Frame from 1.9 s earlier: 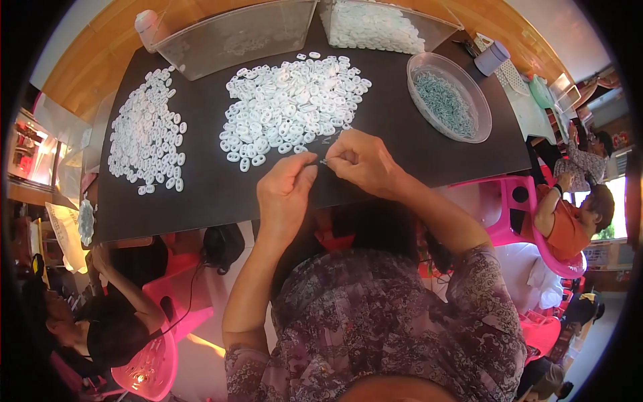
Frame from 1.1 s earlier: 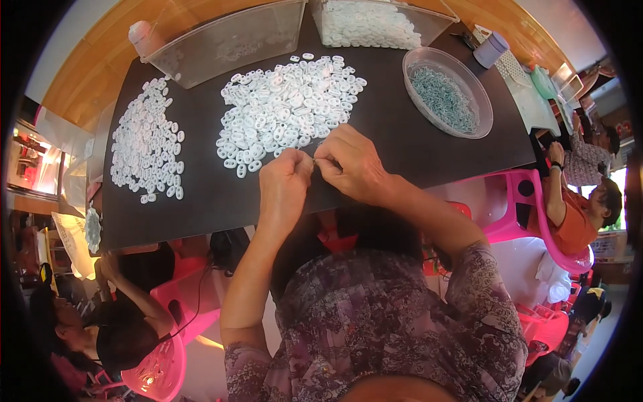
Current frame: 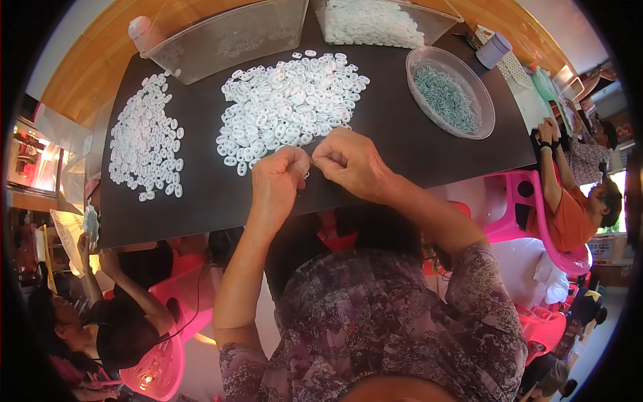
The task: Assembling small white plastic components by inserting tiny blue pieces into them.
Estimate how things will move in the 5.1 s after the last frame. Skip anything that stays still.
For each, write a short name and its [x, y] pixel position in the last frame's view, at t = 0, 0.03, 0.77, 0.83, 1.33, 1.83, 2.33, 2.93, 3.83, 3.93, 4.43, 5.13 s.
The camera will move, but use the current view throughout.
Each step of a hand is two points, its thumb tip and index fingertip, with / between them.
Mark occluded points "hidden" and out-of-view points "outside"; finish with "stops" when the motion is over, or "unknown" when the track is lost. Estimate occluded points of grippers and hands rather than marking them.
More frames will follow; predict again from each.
left hand: [306, 163]/[307, 163] [305, 162]/[306, 162] [302, 163]/[303, 163] [305, 164]/[302, 163] [306, 162]/[303, 163] [303, 162]/[301, 165] [301, 164]/[299, 160] [313, 161]/[310, 161] [295, 164]/[294, 161] [293, 163]/[292, 160] [302, 166]/[303, 166] [304, 169]/[304, 156]

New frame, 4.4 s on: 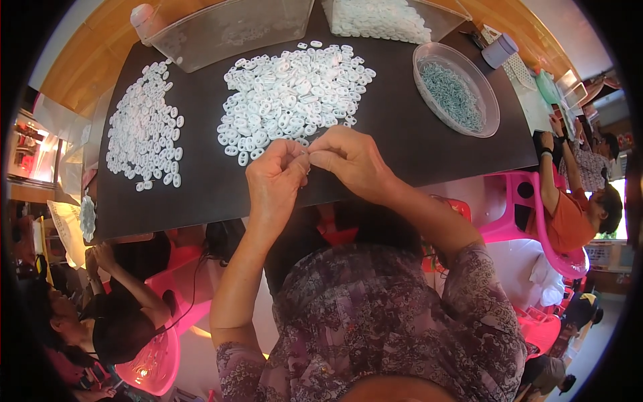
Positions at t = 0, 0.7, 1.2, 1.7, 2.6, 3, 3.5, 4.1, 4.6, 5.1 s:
white oval plastic piece: hidden [308, 159] [296, 167] [296, 173] [296, 177] [297, 181] [296, 181] [295, 178] [284, 176] [283, 175]
tiny blue pin: [307, 152] [310, 157] [312, 161] [308, 169] [303, 176] [302, 179] [302, 179] [299, 177] [290, 171] [290, 170]
left hand: [306, 158]/[306, 157] [308, 160]/[309, 147] [298, 167]/[298, 159] [293, 171]/[297, 163] [301, 177]/[302, 177] [299, 183]/[299, 176] [298, 180]/[300, 176] [296, 177]/[300, 176] [284, 175]/[288, 171] [281, 177]/[285, 171]
right hand: [319, 155]/[321, 153] [320, 151]/[317, 153] [320, 161]/[323, 163] [316, 170]/[317, 170] [311, 178]/[311, 175] [310, 181]/[309, 179] [311, 179]/[311, 182] [307, 174]/[305, 179] [328, 146]/[325, 140] [308, 155]/[310, 149]

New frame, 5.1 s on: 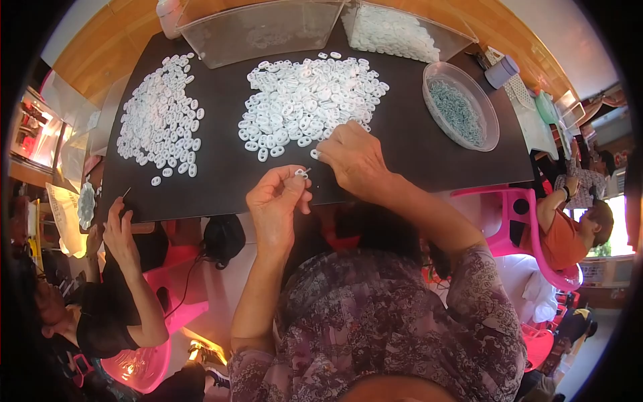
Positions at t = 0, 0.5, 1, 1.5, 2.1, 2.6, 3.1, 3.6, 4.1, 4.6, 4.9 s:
white oval plastic piece: [315, 154] [310, 162] [322, 166] [321, 167] [319, 167] [316, 167] [318, 168] [313, 170] stops
right hand: [324, 158]/[327, 152] [324, 163]/[321, 159] [326, 168]/[320, 159] [326, 166]/[320, 160] [325, 166]/[318, 162] [326, 167]/[321, 163] [327, 165]/[320, 162] [324, 169]/[319, 164] stops

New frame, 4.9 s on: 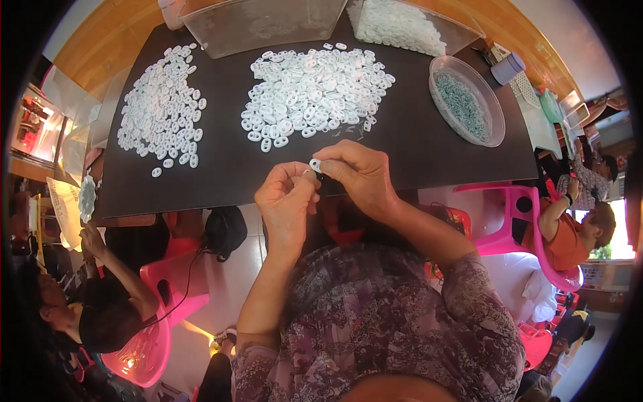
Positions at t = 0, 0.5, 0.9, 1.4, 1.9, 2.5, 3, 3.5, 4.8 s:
white oval plastic piece: [306, 173] [312, 171] [312, 170] [322, 172] [323, 175] [317, 179] [317, 180] [321, 185] hidden
white oval plastic piece: [315, 165] [314, 165] [313, 163] [322, 165] [321, 168] [315, 172] [317, 176] [321, 181] hidden
left hand: [310, 171]/[311, 173] [316, 171]/[309, 157] [312, 168]/[307, 153] [315, 170]/[314, 158] [317, 174]/[314, 157] [308, 177]/[305, 164] [305, 182]/[305, 169] [310, 186]/[313, 176] [299, 163]/[294, 151]
right hand: [326, 165]/[321, 158] [326, 165]/[320, 161] [324, 180]/[317, 162] [327, 179]/[325, 160] [327, 181]/[326, 163] [320, 185]/[320, 162] [319, 185]/[322, 164] [316, 190]/[325, 173] [423, 44]/[427, 34]

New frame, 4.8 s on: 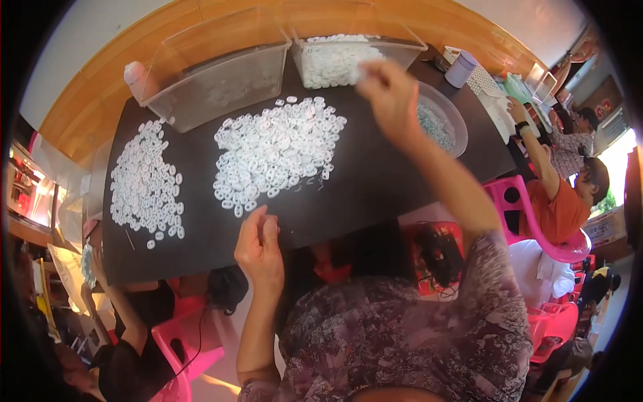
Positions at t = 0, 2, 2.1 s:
left hand: [271, 219]/[266, 208] [288, 200]/[293, 212] [287, 200]/[292, 212]
right hand: [363, 80]/[366, 68] [300, 201]/[295, 191] [300, 202]/[295, 191]

